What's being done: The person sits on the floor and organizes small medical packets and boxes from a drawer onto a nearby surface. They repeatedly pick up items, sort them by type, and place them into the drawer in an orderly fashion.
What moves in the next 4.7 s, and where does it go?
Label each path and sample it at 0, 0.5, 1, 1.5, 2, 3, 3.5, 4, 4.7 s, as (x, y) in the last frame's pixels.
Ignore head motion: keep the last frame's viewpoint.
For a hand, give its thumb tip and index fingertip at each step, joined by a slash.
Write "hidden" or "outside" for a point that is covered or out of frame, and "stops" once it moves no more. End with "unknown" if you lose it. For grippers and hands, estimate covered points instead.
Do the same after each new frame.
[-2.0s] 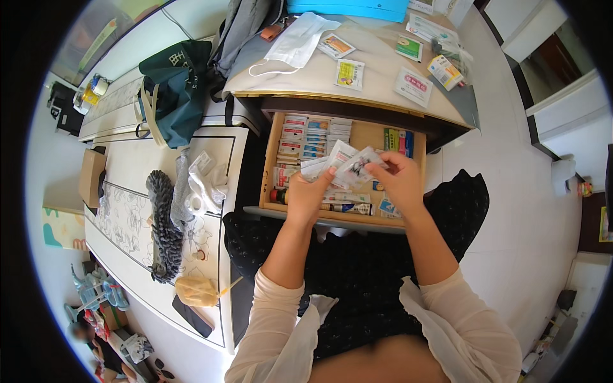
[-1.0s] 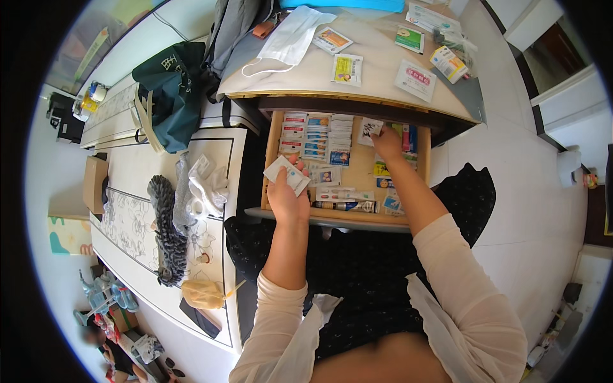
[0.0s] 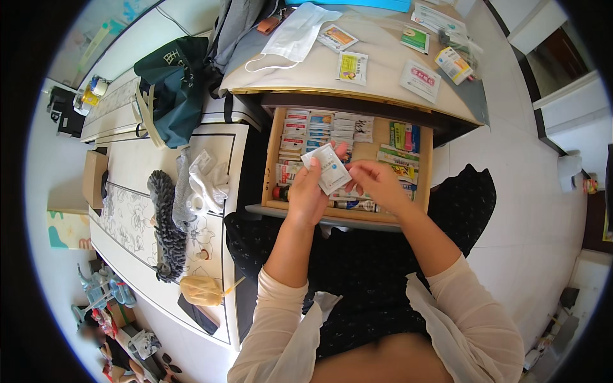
white sachet with blue dot: (327, 169) (343, 179) (363, 142) stops
white sachet with pink label: (420, 80) (420, 80) (420, 80) (420, 80) (420, 80) (411, 93) (324, 171) (323, 168) (322, 166)
white and orange sachet: (337, 38) (337, 38) (337, 38) (337, 38) (337, 38) (337, 38) (337, 38) (337, 38) (368, 27)
green sachet: (415, 39) (415, 39) (415, 39) (415, 39) (415, 39) (415, 39) (415, 39) (383, 47) (383, 48)
left hand: (311, 155)/(331, 144) (329, 166)/(339, 160) (311, 159)/(312, 150) (313, 157)/(315, 149) (313, 157)/(316, 149) (324, 157)/(333, 151) (309, 157)/(325, 149) (310, 154)/(321, 143) (309, 153)/(319, 140)
right hand: (352, 169)/(347, 170) (357, 185)/(354, 189) (368, 147)/(366, 158) (367, 152)/(370, 158) (369, 152)/(372, 154) (416, 110)/(412, 92) (369, 110)/(364, 96) (380, 45)/(388, 41) (366, 32)/(366, 37)

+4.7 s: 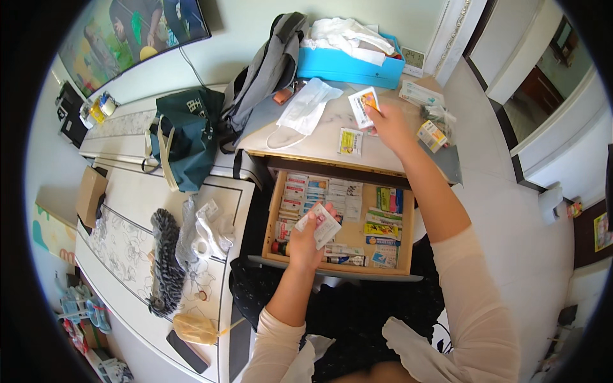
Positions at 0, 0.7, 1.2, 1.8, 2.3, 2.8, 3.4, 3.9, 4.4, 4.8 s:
white sachet with pink label: (320, 225) (323, 217) (325, 216) (310, 212) (320, 216) (307, 216) (318, 223) (321, 229) (335, 240) (333, 236)
white and orange sachet: (365, 107) (355, 216) (340, 228) (325, 222) hidden hidden hidden hidden hidden hidden
white and yellow sachet: (351, 142) (351, 142) (351, 142) (349, 184) (338, 232) (328, 229) (338, 236) (340, 240) (348, 244) (349, 244)
green sachet: (376, 126) (377, 128) (377, 128) (377, 128) (377, 128) (368, 145) (384, 228) (382, 240) (362, 249) (361, 247)
left hand: (311, 212)/(319, 203) (291, 212)/(321, 195) (318, 214)/(333, 202) (314, 212)/(321, 198) (326, 218)/(330, 203) (321, 219)/(316, 201) (327, 225)/(332, 214) (332, 229)/(334, 222) (350, 241)/(351, 233) (345, 236)/(346, 230)
right hand: (363, 112)/(362, 115) (355, 222)/(356, 213) (338, 235)/(338, 234) (367, 190)/(359, 185) (359, 222)/(352, 228) (378, 158)/(371, 138) (390, 233)/(386, 231) (386, 239)/(386, 227) (361, 248)/(366, 224) (366, 250)/(365, 248)

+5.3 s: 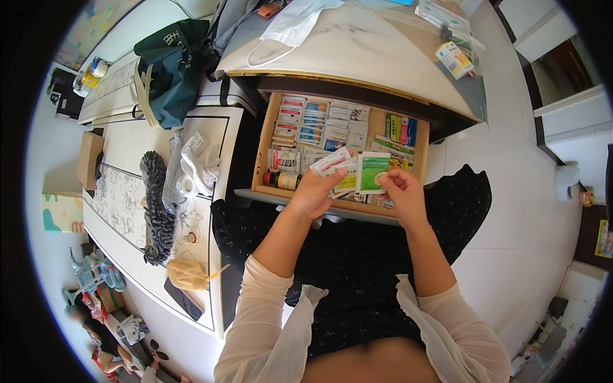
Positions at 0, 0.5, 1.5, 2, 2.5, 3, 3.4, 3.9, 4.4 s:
white and yellow sachet: (349, 178) (361, 169) hidden hidden hidden hidden hidden hidden hidden
green sachet: (374, 172) (376, 170) (368, 178) (368, 162) (354, 163) stops
left hand: (345, 168)/(349, 154) (326, 151)/(343, 146) (357, 176)/(354, 162) (337, 164)/(326, 145) (306, 150)/(294, 134) (310, 162)/(308, 144) (313, 161)/(319, 149) (312, 159)/(319, 150) (330, 167)/(344, 155)
right hand: (381, 178)/(379, 175) (378, 175)/(378, 170) (369, 187)/(369, 182) (370, 162)/(376, 145) (357, 161)/(362, 148) (357, 164)/(363, 149) (355, 171)/(357, 147) (352, 168)/(350, 147) (378, 169)/(372, 154)

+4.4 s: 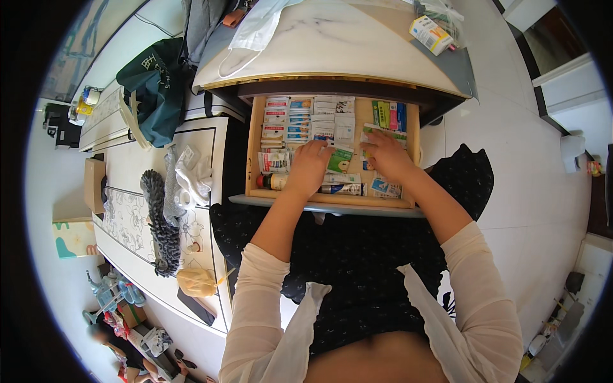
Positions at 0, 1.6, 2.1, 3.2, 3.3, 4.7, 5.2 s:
bunch of yellow and green stick packets: (383, 141) (379, 148) (378, 147) (369, 111) (368, 110) (368, 120) (368, 120)
left hand: (321, 163)/(333, 149) (320, 160)/(327, 149) (321, 160)/(328, 151) (323, 159)/(329, 153) (323, 160)/(330, 154) (330, 156)/(338, 147) (337, 158)/(342, 151)
right hand: (371, 159)/(364, 144) (386, 168)/(377, 134) (387, 156)/(380, 135) (364, 125)/(371, 118) (362, 122)/(371, 113) (389, 135)/(391, 129) (380, 157)/(375, 150)

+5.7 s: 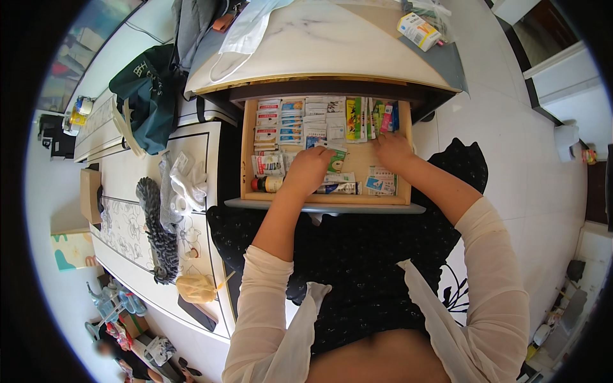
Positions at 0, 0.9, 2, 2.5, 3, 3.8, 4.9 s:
white and yellow medicine box: (419, 31) (419, 31) (419, 31) (419, 31) (384, 89) (356, 157) (346, 155)
clear plastic bag of small items: (430, 14) (430, 14) (430, 14) (430, 14) (430, 14) (430, 14) (419, 25)
left hand: (327, 161)/(332, 154) (322, 162)/(327, 156) (319, 167)/(328, 158) (318, 168)/(327, 159) (297, 161)/(303, 148) (303, 164)/(306, 152) (306, 165)/(310, 152)
right hand: (381, 151)/(377, 143) (388, 152)/(382, 142) (368, 153)/(362, 152) (407, 61)/(410, 52) (392, 107)/(399, 81) (353, 172)/(365, 141) (424, 20)/(428, 11)

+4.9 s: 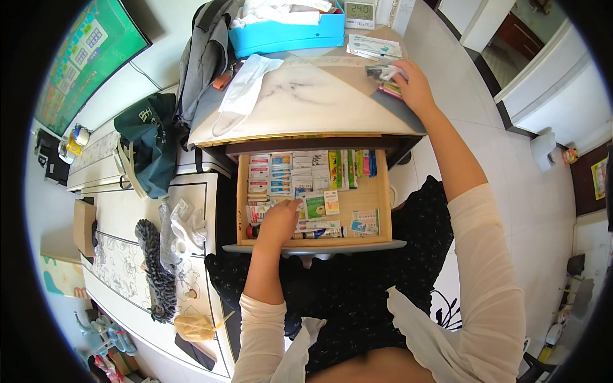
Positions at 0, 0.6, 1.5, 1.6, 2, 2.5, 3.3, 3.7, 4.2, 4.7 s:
clear plastic bag of small items: (388, 79) (384, 133) (318, 200) (326, 206) (331, 210) (370, 191) (362, 204) stops
left hand: (296, 212)/(299, 201) (304, 213)/(305, 196) (309, 203)/(313, 196) (315, 205)/(316, 198) (322, 205)/(325, 198) (306, 199)/(298, 183) (310, 201)/(304, 186) (309, 201)/(303, 187) (315, 202)/(310, 187) (315, 206)/(307, 186)
right hand: (393, 73)/(396, 64) (389, 118)/(369, 119) (318, 212)/(322, 185) (323, 217)/(324, 193) (333, 217)/(331, 203) (380, 188)/(368, 171) (370, 205)/(360, 193) (369, 202)/(365, 192) (390, 60)/(399, 39) (383, 75)/(392, 44)

